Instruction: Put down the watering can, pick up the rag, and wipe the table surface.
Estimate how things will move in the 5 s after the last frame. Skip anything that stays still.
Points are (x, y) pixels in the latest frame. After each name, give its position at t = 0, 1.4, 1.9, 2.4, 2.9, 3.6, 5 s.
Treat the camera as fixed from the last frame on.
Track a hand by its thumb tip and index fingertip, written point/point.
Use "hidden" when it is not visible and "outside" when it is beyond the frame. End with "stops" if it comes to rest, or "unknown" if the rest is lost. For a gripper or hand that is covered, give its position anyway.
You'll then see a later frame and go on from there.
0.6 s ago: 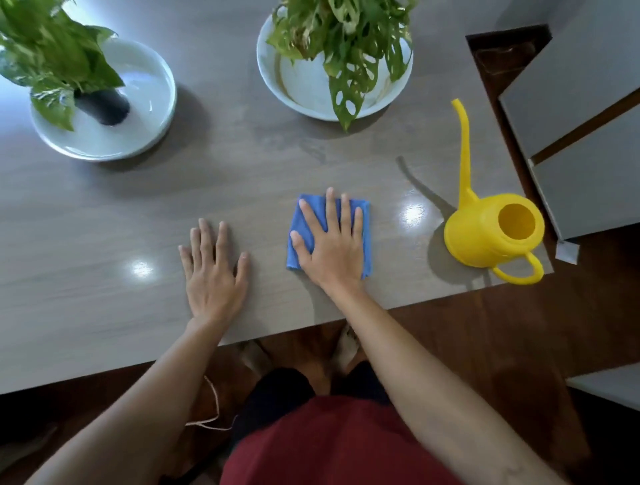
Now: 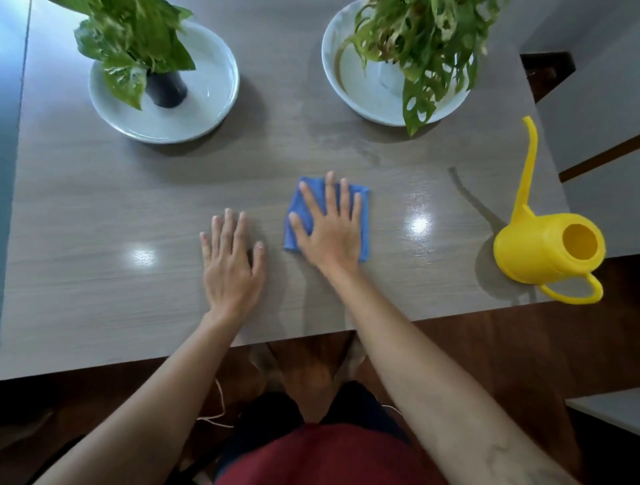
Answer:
folded blue rag: (327, 218) (310, 131) (277, 103) (285, 79) (248, 222) (213, 206) (58, 266)
left hand: (257, 245)/(239, 216) (217, 183)/(182, 156) (216, 183)/(184, 155) (217, 182)/(185, 155) (161, 200)/(135, 179) (87, 251)/(55, 229) outside
right hand: (299, 216)/(311, 186) (281, 128)/(292, 104) (244, 102)/(252, 74) (252, 83)/(261, 58) (213, 238)/(208, 205) (182, 223)/(174, 190) (15, 299)/(3, 266)

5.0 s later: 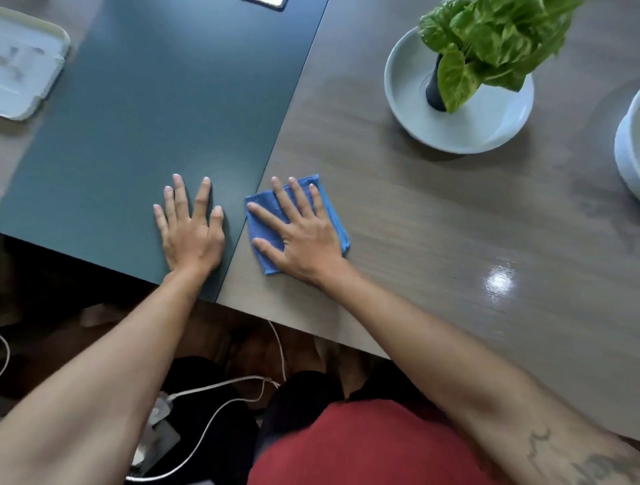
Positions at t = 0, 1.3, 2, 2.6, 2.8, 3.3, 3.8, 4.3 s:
folded blue rag: (296, 224) (628, 282) (540, 262) (543, 227) (492, 238) (488, 239) (445, 255) (353, 258)
left hand: (214, 210)/(202, 183) (511, 271)/(493, 230) (492, 259)/(473, 222) (447, 228)/(432, 190) (426, 216)/(405, 181) (524, 244)/(520, 208) (481, 261)/(473, 223) (386, 260)/(374, 221)
right hand: (258, 240)/(256, 205) (607, 260)/(632, 241) (504, 254)/(521, 225) (513, 211)/(533, 189) (463, 226)/(482, 197) (558, 265)/(570, 239) stops

